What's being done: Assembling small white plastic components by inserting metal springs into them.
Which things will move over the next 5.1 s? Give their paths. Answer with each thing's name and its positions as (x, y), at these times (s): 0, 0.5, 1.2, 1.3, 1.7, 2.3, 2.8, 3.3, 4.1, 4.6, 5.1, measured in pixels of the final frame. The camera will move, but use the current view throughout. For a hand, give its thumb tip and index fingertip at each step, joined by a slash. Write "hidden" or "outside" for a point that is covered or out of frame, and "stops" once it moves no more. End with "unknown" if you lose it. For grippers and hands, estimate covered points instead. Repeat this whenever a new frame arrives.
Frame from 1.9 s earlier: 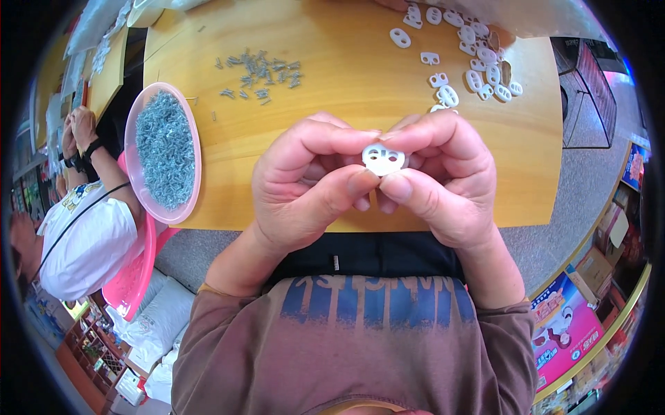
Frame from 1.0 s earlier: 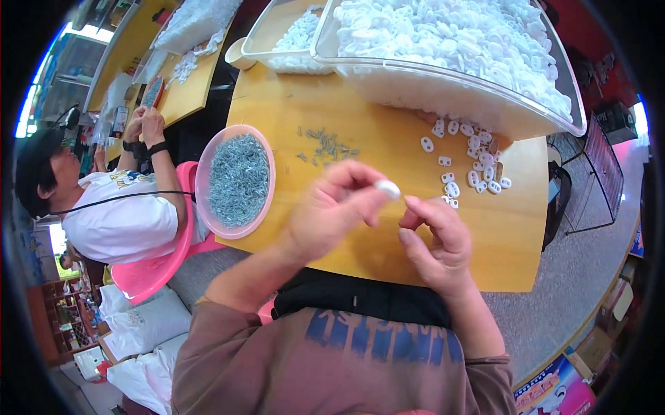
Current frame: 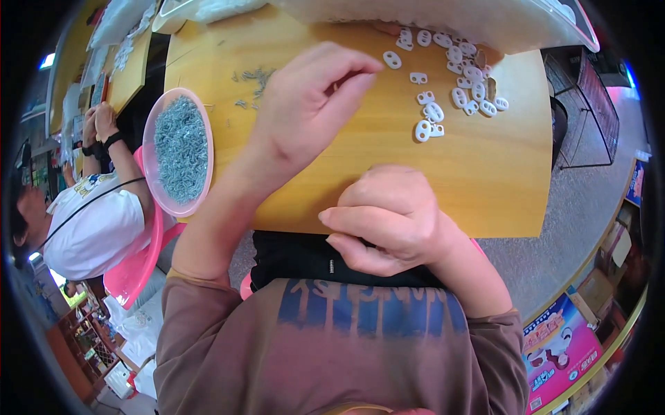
left hand: (361, 82)/(369, 70) (422, 76)/(420, 65) (374, 115)/(377, 103) (339, 142)/(343, 131) (288, 160)/(281, 145) (278, 201)/(267, 180) (278, 201)/(263, 179) (272, 190)/(261, 175) (316, 227)/(319, 222) (310, 251)/(310, 242) (299, 231)/(299, 226)
right hand: (342, 230)/(338, 218) (339, 227)/(340, 219) (351, 211)/(347, 204) (350, 199)/(346, 190) (335, 135)/(315, 112) (264, 122)/(234, 116) (259, 124)/(246, 117) (250, 124)/(248, 120) (283, 89)/(286, 86) (278, 161)/(273, 153) (276, 152)/(283, 146)

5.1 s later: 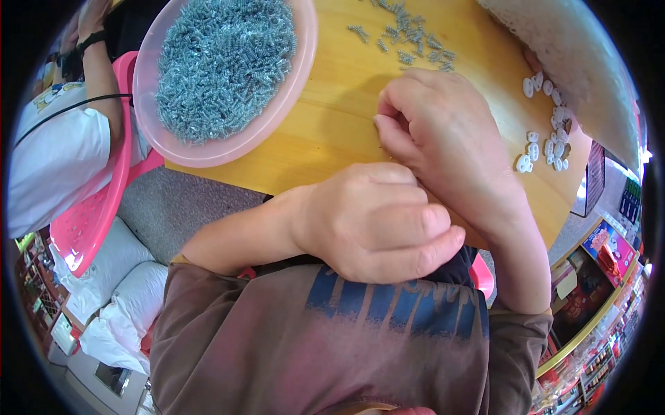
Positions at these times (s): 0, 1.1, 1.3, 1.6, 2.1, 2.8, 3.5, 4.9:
white two-hole plastic insert: hidden (468, 118) (465, 118) (463, 118) (469, 122) (463, 114) (438, 104) (512, 109)
small metal spring: hidden (475, 122) (472, 122) (469, 123) (468, 122) (466, 121) (433, 106) (514, 113)
white oval plastic housing: (528, 87) (528, 87) (528, 87) (528, 87) (528, 87) (528, 87) (528, 87) (550, 95)
left hand: (425, 233)/(451, 235) (454, 113)/(457, 87) (450, 115)/(455, 90) (447, 115)/(454, 92) (444, 124)/(457, 109) (446, 116)/(453, 97) (433, 103)/(433, 82) (508, 101)/(509, 71)
right hand: (397, 117)/(410, 115) (488, 131)/(506, 100) (485, 131)/(502, 102) (484, 132)/(501, 104) (478, 136)/(499, 117) (480, 135)/(478, 114) (550, 152)/(549, 135) (567, 105)/(549, 79)

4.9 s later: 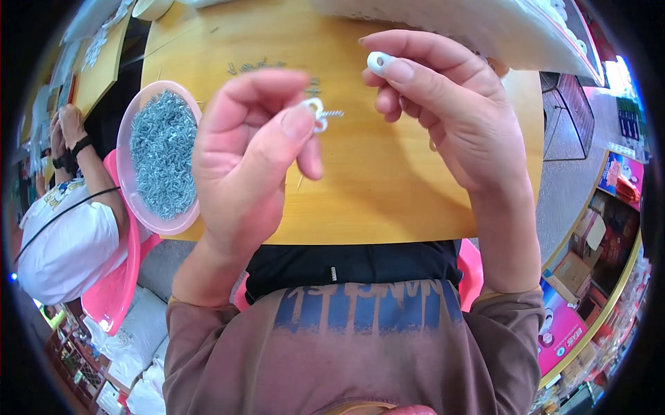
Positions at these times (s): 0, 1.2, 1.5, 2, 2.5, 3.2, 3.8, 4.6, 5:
white two-hole plastic insert: (315, 115) (326, 90) (324, 91) (332, 94) stops
small metal spring: (332, 113) (341, 87) (338, 88) (343, 88) (347, 88) (345, 93) (343, 94) (340, 95) (352, 90)
white oval plastic housing: (380, 63) (367, 79) (359, 80) (358, 80) (364, 74) (359, 83) (352, 88) stops
left hand: (300, 115)/(300, 84) (309, 87)/(323, 66) (310, 91)/(324, 69) (320, 94)/(328, 73) (321, 95)/(328, 76) (323, 96)/(329, 79) (327, 98)/(326, 82) (322, 97)/(310, 80) (321, 95)/(318, 81)
right hand: (398, 60)/(375, 47) (388, 72)/(366, 67) (388, 79)/(367, 66) (376, 96)/(377, 76) (376, 101)/(385, 74) (365, 108)/(366, 66) (358, 114)/(359, 73) stops

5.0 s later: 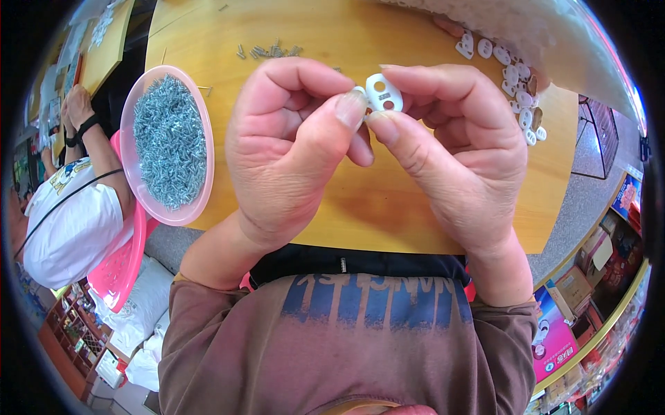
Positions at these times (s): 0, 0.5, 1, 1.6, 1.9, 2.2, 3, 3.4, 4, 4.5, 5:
white two-hole plastic insert: (362, 101) (363, 97) (376, 106) (378, 120) (380, 125) (383, 125) (384, 126) (396, 142) (382, 132) stops
small metal spring: (383, 95) (384, 95) (399, 90) (389, 99) (389, 105) (391, 106) (396, 104) (403, 118) (388, 108) (381, 113) (380, 114)
white oval plastic housing: (383, 94) (384, 94) (398, 88) (387, 98) (387, 105) (388, 106) (395, 103) (402, 118) (387, 108) (381, 114) (380, 115)
left hand: (346, 98)/(343, 80) (347, 97)/(347, 80) (363, 115)/(359, 82) (372, 135)/(355, 64) (377, 132)/(355, 57) (378, 134)/(357, 57) (380, 136)/(355, 70) (394, 159)/(371, 71) (379, 155)/(363, 72) (364, 168)/(367, 92) (365, 159)/(361, 95)
right hand: (387, 127)/(395, 74) (385, 124)/(392, 74) (405, 118)/(401, 65) (421, 118)/(392, 75) (417, 120)/(387, 83) (418, 124)/(385, 83) (425, 121)/(403, 77) (433, 151)/(416, 99) (414, 142)/(398, 87) (396, 150)/(386, 89) (407, 165)/(385, 89)

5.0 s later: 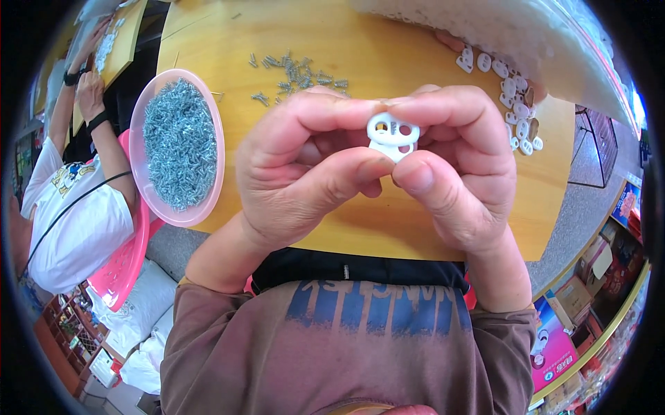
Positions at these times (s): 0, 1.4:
left hand: (378, 169)/(376, 111) (385, 172)/(385, 123)

